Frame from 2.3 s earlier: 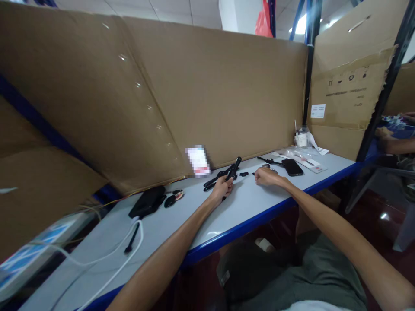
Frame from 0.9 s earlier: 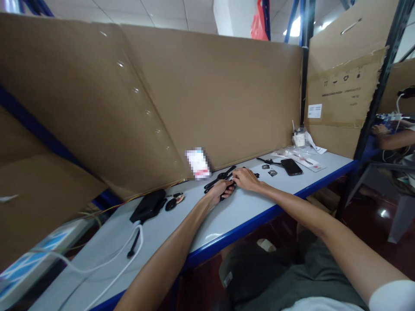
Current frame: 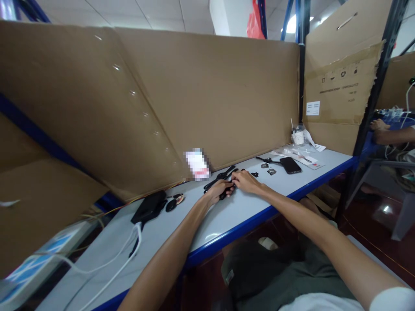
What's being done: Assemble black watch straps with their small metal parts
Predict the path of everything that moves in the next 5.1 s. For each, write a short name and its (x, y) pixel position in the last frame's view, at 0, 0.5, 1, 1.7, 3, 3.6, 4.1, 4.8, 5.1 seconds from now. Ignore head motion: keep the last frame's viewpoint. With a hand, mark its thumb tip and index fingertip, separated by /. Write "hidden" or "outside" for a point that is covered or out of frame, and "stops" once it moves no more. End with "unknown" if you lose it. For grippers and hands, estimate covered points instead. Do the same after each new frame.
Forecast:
black smartwatch with strap: (228, 187) (231, 184) (230, 185) (231, 184) (230, 186) (230, 184) (232, 182) (231, 178) (230, 178)
right hand: (235, 180)/(231, 182) (235, 180)/(238, 181) (233, 178)/(235, 181) (235, 178)/(238, 180) (235, 178)/(239, 182) (234, 180)/(237, 182) (238, 177)/(239, 179) (233, 183)/(237, 182) (233, 184)/(237, 181)

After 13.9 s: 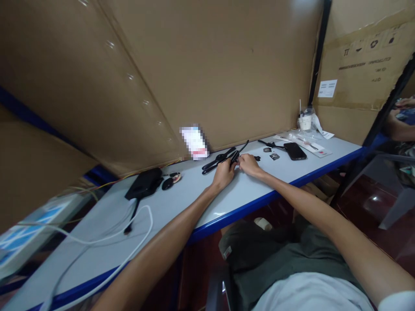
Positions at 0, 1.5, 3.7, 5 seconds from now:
black smartwatch with strap: (235, 156) (227, 145) (220, 159) (224, 160)
second black watch with strap: (217, 162) (217, 162) (260, 152) (259, 149)
left hand: (235, 163)/(237, 164) (231, 149)/(238, 152) (221, 159)/(222, 163) (228, 160)/(225, 163)
right hand: (240, 158)/(237, 166) (223, 163)/(227, 167) (254, 142)/(252, 145) unknown

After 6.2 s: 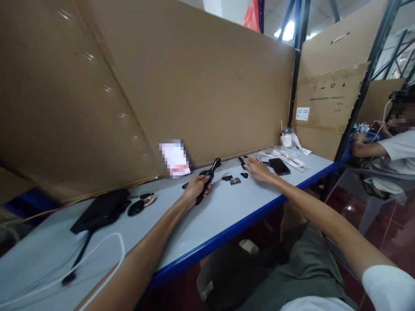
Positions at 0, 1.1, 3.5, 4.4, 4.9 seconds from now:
black smartwatch with strap: (209, 176) (208, 176) (215, 170) stops
left hand: (213, 176)/(209, 180) (214, 177)/(209, 181) (220, 172)/(215, 176) (222, 176)/(216, 180) unknown
right hand: (243, 168)/(243, 164) (236, 183)/(239, 170) (216, 175)/(224, 175) (218, 177)/(225, 175) (221, 174)/(225, 173)

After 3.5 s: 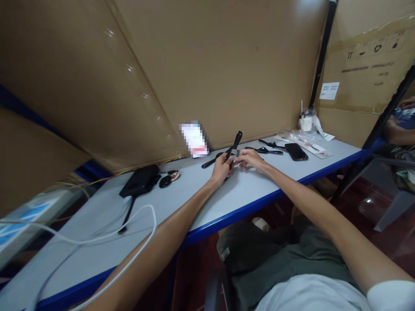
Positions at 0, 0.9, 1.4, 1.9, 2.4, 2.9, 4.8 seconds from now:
small black strap connector: (241, 160) (241, 160) (241, 160) (241, 160) (239, 162) (244, 145) (235, 158)
right hand: (232, 157)/(240, 158) (234, 160)/(241, 159) (237, 157)/(240, 156) (248, 150)/(249, 152) (236, 164)/(241, 161) (242, 146)/(244, 148) (233, 157)/(237, 158)

